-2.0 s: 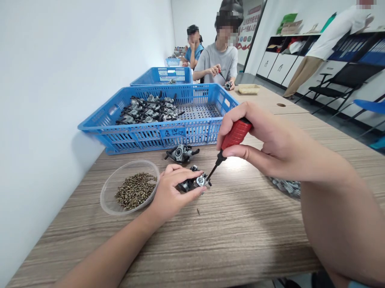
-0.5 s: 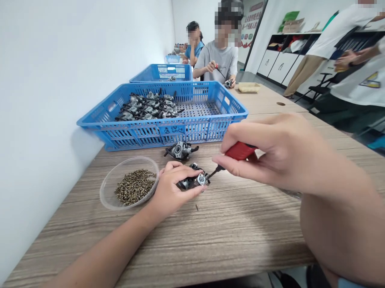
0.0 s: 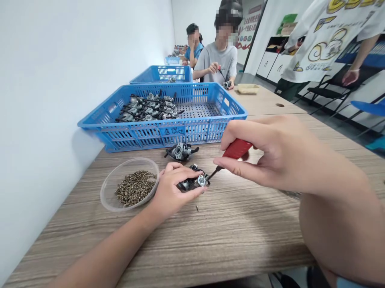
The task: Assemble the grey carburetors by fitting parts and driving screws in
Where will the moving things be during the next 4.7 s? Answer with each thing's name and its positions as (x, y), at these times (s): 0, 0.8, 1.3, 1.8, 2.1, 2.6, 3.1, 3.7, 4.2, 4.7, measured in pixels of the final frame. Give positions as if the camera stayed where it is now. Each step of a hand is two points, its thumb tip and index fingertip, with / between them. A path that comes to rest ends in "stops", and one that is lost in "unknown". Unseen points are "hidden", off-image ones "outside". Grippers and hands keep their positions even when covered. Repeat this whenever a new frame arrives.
red-handled screwdriver: (230, 155) (231, 153) (230, 163) (228, 160) (230, 162) (227, 158) (231, 158) (229, 158) (234, 164) (234, 177)
left hand: (204, 188)/(202, 175) (204, 187)/(203, 174) (204, 186)/(205, 175) (204, 187)/(209, 171) (204, 187)/(209, 175) (203, 186)/(207, 174) (202, 187)/(205, 174) stops
right hand: (223, 165)/(230, 159) (226, 160)/(227, 150) (232, 167)/(228, 167) (236, 159)/(229, 163) (214, 156)/(229, 156) (216, 160)/(226, 159) (215, 160)/(233, 159) (224, 167)/(228, 162) (223, 175)/(226, 175) (228, 180)/(227, 187)

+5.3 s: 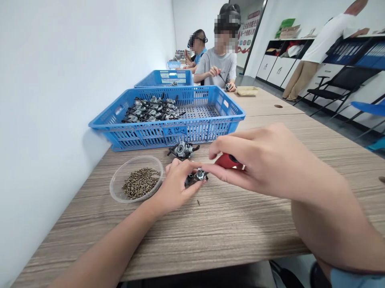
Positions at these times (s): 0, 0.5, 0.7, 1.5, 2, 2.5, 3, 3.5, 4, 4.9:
red-handled screwdriver: (223, 162) (224, 155) (226, 146) (223, 153) (224, 152) (222, 153) (223, 151) (221, 151) (220, 150) (225, 156)
left hand: (203, 179)/(204, 168) (204, 180)/(205, 169) (202, 180)/(200, 164) (202, 180)/(205, 173) (200, 181)/(203, 172) (202, 188)/(201, 170) (200, 187)/(199, 167) (198, 187)/(200, 167) (199, 185)/(200, 167) (202, 183)/(200, 168)
right hand: (210, 165)/(216, 161) (221, 157)/(216, 160) (212, 144)/(215, 142) (210, 151)/(211, 151) (211, 158)/(216, 154) (212, 158)/(219, 153) (214, 157)/(219, 152) (215, 160)/(216, 150) (214, 158)/(217, 146) (220, 155)/(227, 161)

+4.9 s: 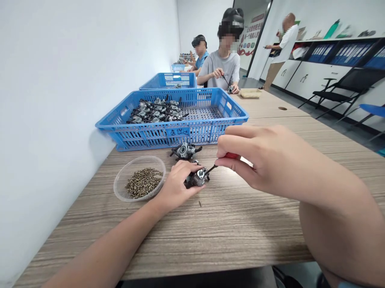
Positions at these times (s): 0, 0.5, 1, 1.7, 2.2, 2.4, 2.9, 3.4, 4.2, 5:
red-handled screwdriver: (228, 157) (221, 148) (229, 146) (229, 145) (228, 146) (228, 146) (221, 151) (223, 150) (225, 159) (226, 144)
left hand: (204, 184)/(203, 169) (202, 180)/(195, 167) (202, 181)/(196, 168) (203, 182)/(197, 169) (203, 181)/(196, 169) (203, 181)/(197, 170) (202, 181)/(198, 170) (206, 184)/(202, 175) stops
right hand: (222, 156)/(230, 162) (219, 149)/(222, 149) (225, 153)/(227, 150) (225, 151)/(228, 148) (224, 152)/(226, 149) (223, 152)/(226, 150) (223, 159)/(218, 156) (214, 151)/(223, 151) (227, 162)/(232, 165) (223, 152)/(226, 146)

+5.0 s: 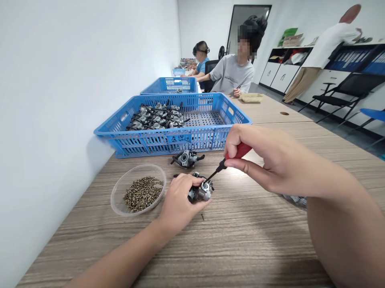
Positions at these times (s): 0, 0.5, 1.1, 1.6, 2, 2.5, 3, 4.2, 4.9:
red-handled screwdriver: (232, 157) (232, 154) (231, 155) (231, 155) (232, 155) (225, 153) (225, 158) hidden hidden
grey carburetor: (201, 190) (201, 190) (201, 190) (200, 190) (200, 190) (201, 193) (201, 192) (199, 193) (233, 162)
left hand: (208, 197)/(203, 184) (208, 197)/(203, 184) (207, 197)/(202, 185) (207, 197)/(202, 185) (208, 197)/(202, 185) (209, 199)/(206, 185) (210, 199)/(205, 186) (198, 204)/(196, 178) (209, 212)/(208, 211)
right hand: (229, 165)/(232, 160) (228, 162)/(233, 156) (229, 165)/(236, 158) (231, 165)/(238, 160) (227, 164)/(234, 158) (220, 163)/(219, 150) (225, 166)/(221, 158) (198, 204)/(198, 177) (243, 166)/(238, 156)

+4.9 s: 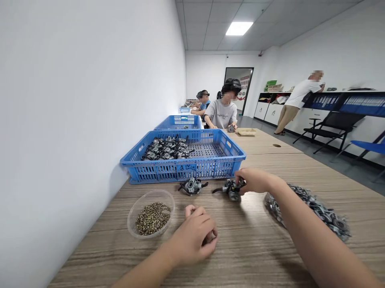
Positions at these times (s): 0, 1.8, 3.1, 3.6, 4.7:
red-handled screwdriver: hidden (323, 192) (216, 192) (215, 195) (219, 194)
grey carburetor: (233, 189) (267, 168) (270, 169) stops
left hand: (214, 239)/(213, 238) (203, 232)/(201, 231) (201, 204)/(203, 208) (199, 208)/(201, 214) (184, 196)/(185, 198)
right hand: (243, 194)/(238, 185) (259, 166)/(268, 175) (205, 210)/(206, 205) (205, 210)/(206, 208) (210, 204)/(213, 203)

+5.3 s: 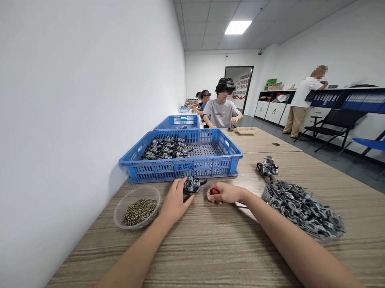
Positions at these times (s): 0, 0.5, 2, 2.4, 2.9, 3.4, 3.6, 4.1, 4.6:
red-handled screwdriver: (216, 192) (216, 192) (217, 192) (219, 183) (277, 160) (281, 161) (279, 159) (260, 163) (243, 173)
grey carburetor: (268, 168) (268, 168) (268, 168) (268, 168) (268, 168) (266, 168) (266, 168) (249, 172) (239, 183)
grey carburetor: (192, 186) (193, 195) (198, 203) stops
left hand: (192, 194)/(188, 178) (192, 203)/(190, 193) (201, 212)/(196, 187) (198, 212)/(193, 189) (201, 217)/(195, 196) stops
right hand: (207, 202)/(212, 202) (207, 202)/(212, 201) (208, 199)/(213, 200) (210, 189)/(214, 190) (269, 161)/(271, 165) (270, 164)/(279, 168) (263, 159)/(272, 164) (247, 166)/(254, 169) (236, 176)/(238, 179)

